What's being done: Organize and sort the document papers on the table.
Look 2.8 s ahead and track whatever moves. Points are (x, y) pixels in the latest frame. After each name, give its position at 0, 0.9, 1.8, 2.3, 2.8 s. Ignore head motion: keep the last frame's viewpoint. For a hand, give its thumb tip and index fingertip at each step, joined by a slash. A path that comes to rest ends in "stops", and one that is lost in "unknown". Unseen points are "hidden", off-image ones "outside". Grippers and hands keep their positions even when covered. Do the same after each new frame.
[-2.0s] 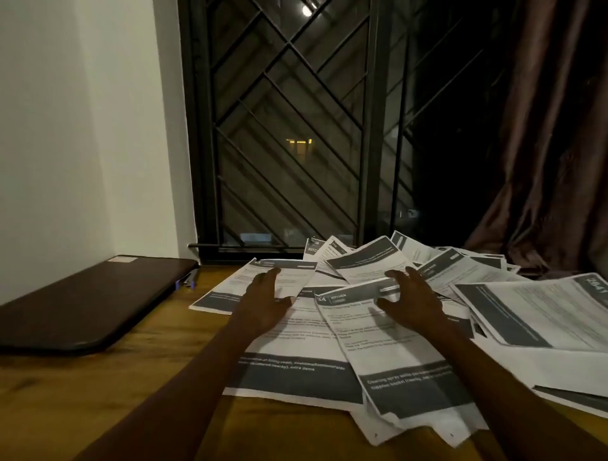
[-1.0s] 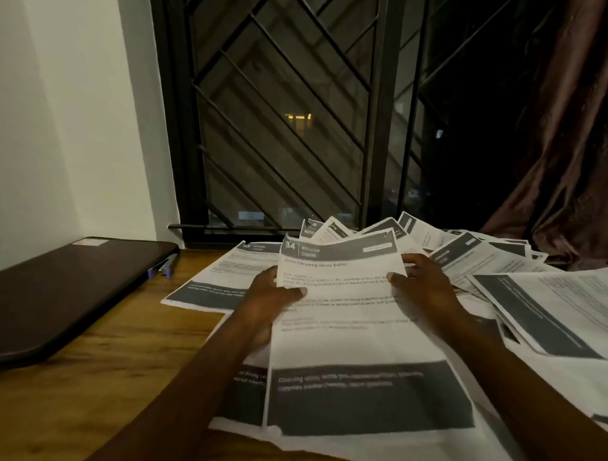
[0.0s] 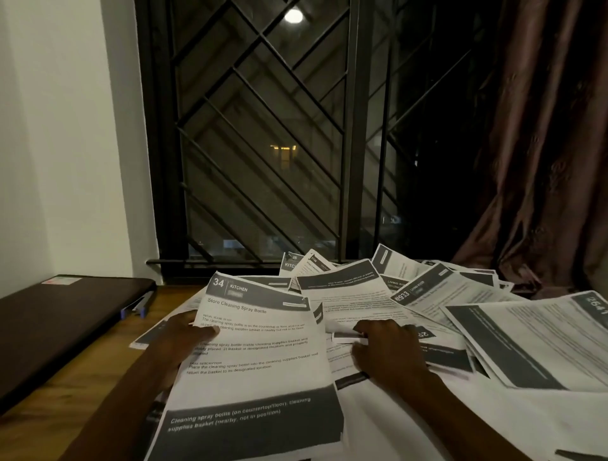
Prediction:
stack of printed papers, begun with sheet 34 Kitchen: (255, 366) (262, 367) (265, 406) (228, 355) (231, 370)
printed sheet 2930 Living Room: (351, 297) (368, 284) (273, 401) (230, 342) (230, 368)
half-blank sheet with thin dark bands: (389, 418) (389, 418) (389, 418) (389, 418) (378, 441)
left hand: (218, 335)/(220, 328) (222, 333)/(226, 329) (255, 356)/(260, 340) (196, 336)/(195, 325) (198, 339)/(206, 322)
right hand: (353, 337)/(354, 330) (429, 265)/(427, 253) (357, 311)/(349, 310) (314, 428)/(329, 346) (324, 349)/(330, 324)

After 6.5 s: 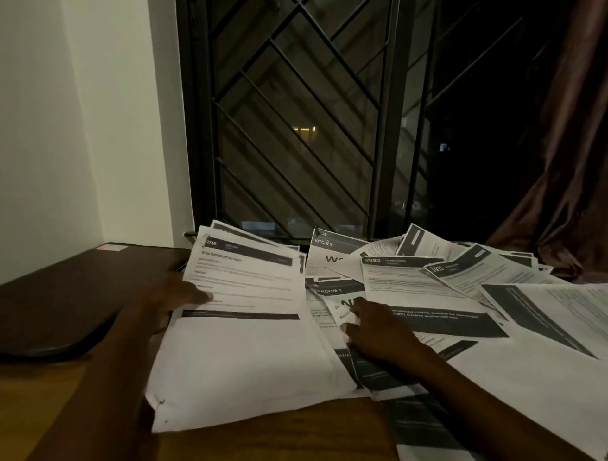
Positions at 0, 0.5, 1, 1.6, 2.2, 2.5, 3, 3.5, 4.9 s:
stack of printed papers, begun with sheet 34 Kitchen: hidden (272, 363) (273, 345) (276, 340) (294, 334) (301, 331) (299, 327) (281, 346) (254, 355)
half-blank sheet with thin dark bands: hidden (271, 419) (356, 379) (304, 412) hidden hidden hidden hidden hidden
sheet WS 08 Bedroom: (366, 337) (282, 339) (268, 336) (273, 326) hidden hidden hidden hidden hidden
printed sheet 2683 Living Room: (423, 297) (423, 297) (423, 297) (355, 270) (297, 312) (310, 307) (306, 304) (271, 332) (242, 348)
printed sheet 2933 Living Room: (480, 273) (480, 273) (480, 273) (480, 273) (480, 273) (480, 273) (478, 258) (309, 297) (254, 295)
printed sheet 2641 Kitchen: (561, 318) (561, 318) (561, 318) (561, 318) (561, 318) (561, 318) (533, 286) (387, 286) (316, 273)
printed sheet 1206: (427, 244) (427, 244) (427, 244) (427, 244) (427, 244) (427, 244) (420, 246) (264, 284) (210, 304)
right hand: (338, 323)/(347, 312) (257, 289)/(268, 308) (323, 281)/(320, 274) (363, 279)/(370, 285) (330, 278)/(346, 270) (445, 298)/(494, 291) (446, 277)/(448, 269) (321, 347)/(312, 335) (323, 353)/(311, 335)

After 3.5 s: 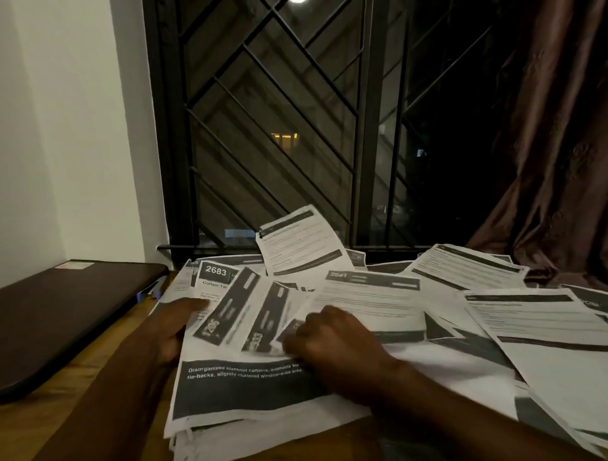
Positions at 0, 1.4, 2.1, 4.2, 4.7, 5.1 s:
stack of printed papers, begun with sheet 34 Kitchen: (261, 366) (231, 380) (243, 381) (250, 330) (257, 322) (263, 315)
printed sheet 2683 Living Room: (242, 361) (222, 385) (236, 396) (232, 311) (242, 301) (250, 293)
printed sheet 2933 Living Room: (285, 318) (219, 321) (234, 358) (231, 264) hidden hidden
printed sheet 2641 Kitchen: (366, 309) (286, 300) (252, 311) (267, 268) (289, 288) hidden
printed sheet 1206: (233, 309) (165, 338) (168, 348) hidden hidden hidden
left hand: (212, 308)/(216, 304) (184, 276)/(199, 285) (207, 330)/(205, 308) (197, 304)/(209, 287) unknown
right hand: (302, 367)/(292, 355) (305, 374)/(291, 356) (310, 353)/(306, 368) (381, 275)/(386, 259) (345, 291)/(349, 277) unknown

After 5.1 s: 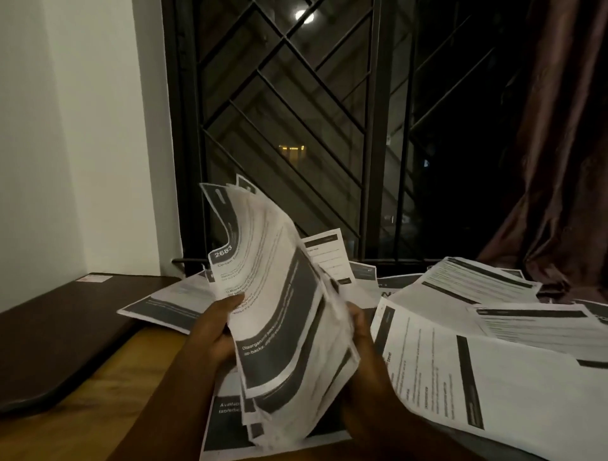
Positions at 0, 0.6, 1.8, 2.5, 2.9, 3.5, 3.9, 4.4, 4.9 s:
stack of printed papers, begun with sheet 34 Kitchen: (275, 330) (283, 321) (269, 346) (246, 314) (248, 331) (250, 353) (268, 358) (258, 341) (276, 387)
printed sheet 2683 Living Room: (264, 308) (274, 296) (254, 322) hidden hidden hidden hidden hidden hidden
printed sheet 2933 Living Room: hidden hidden (324, 248) (221, 276) (231, 297) (244, 324) (265, 334) (255, 307) hidden
printed sheet 2641 Kitchen: hidden hidden (387, 248) (405, 272) hidden hidden hidden hidden hidden
half-blank sheet with thin dark bands: (485, 380) (485, 380) (485, 380) (485, 380) (485, 380) (485, 380) (442, 371) (375, 308) (262, 368)

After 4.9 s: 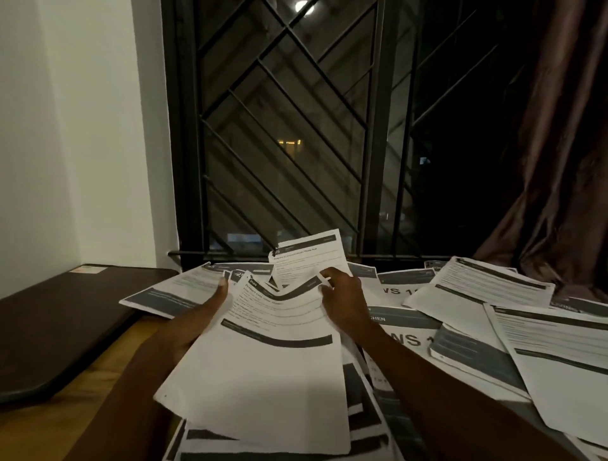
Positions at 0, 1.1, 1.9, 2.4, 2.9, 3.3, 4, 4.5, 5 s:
stack of printed papers, begun with sheet 34 Kitchen: (275, 380) (281, 375) (264, 344) (260, 342) (258, 309) (244, 308) (251, 346) (256, 344) (237, 295)
half-blank sheet with thin dark bands: (271, 361) (227, 375) (187, 377) hidden hidden hidden hidden hidden hidden
sheet WS 12 Kitchen: (409, 356) (319, 366) (264, 334) (259, 332) (248, 285) (239, 294) (251, 337) (252, 335) (222, 271)
white printed sheet with thin dark bands: (312, 259) (312, 259) (312, 259) (308, 267) (344, 214) hidden hidden hidden hidden
sheet WS 11 Kitchen: (369, 285) (369, 285) (369, 285) (369, 285) (369, 285) (369, 285) (336, 289) (379, 262) (362, 245)
left hand: (226, 291)/(230, 306) (256, 299)/(256, 302) (205, 321)/(209, 312) (202, 312)/(206, 305) (212, 290)/(218, 283) (189, 290)/(202, 280) (216, 314)/(199, 297) (201, 314)/(196, 320) (192, 280)/(210, 279)
right hand: (322, 284)/(319, 274) (278, 279)/(273, 277) (364, 294)/(396, 288) (341, 296)/(362, 287) (385, 250)/(389, 245) (326, 316)/(315, 303) (344, 315)/(384, 287) (403, 271)/(407, 265) (388, 259)/(381, 247)

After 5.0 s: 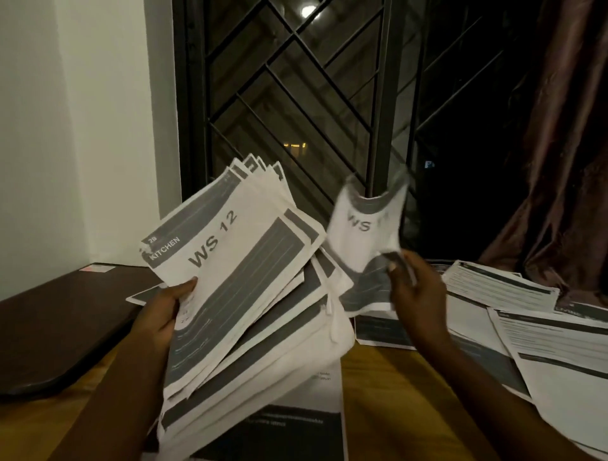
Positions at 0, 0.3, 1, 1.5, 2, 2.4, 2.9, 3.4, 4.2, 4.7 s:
stack of printed papers, begun with sheet 34 Kitchen: (242, 295) (224, 303) (249, 336) (265, 320) (232, 326) (248, 344) (281, 366) (282, 351) (266, 323) (300, 344)
sheet WS 12 Kitchen: (228, 271) (215, 279) (245, 322) (261, 301) (227, 307) (243, 330) (281, 357) hidden hidden hidden
sheet WS 11 Kitchen: (366, 247) (313, 314) hidden hidden hidden hidden hidden hidden hidden hidden
printed sheet 2732 Living Room: (304, 418) (304, 418) (304, 418) (331, 391) (349, 372) (393, 285) (357, 236) (272, 341) (257, 310) (310, 343)
printed sheet 85: (159, 286) (159, 286) (159, 286) (159, 286) (159, 286) (159, 286) (159, 286) (159, 286) (317, 216) hidden
left hand: (199, 280)/(216, 279) (200, 282)/(214, 276) (195, 292)/(198, 291) (223, 290)/(229, 280) (195, 300)/(208, 286) (211, 316)/(209, 313) (232, 331)/(241, 316) (243, 342)/(248, 317) (234, 301)/(236, 286) (265, 307)/(263, 297)
right hand: (391, 262)/(384, 250) (317, 320)/(308, 314) (308, 331)/(307, 340) (325, 312)/(315, 288) (334, 318)/(334, 305) (411, 196)/(409, 192) (372, 149)/(374, 149) (283, 293)/(288, 285) (361, 224)/(358, 222) (370, 275)/(338, 282)

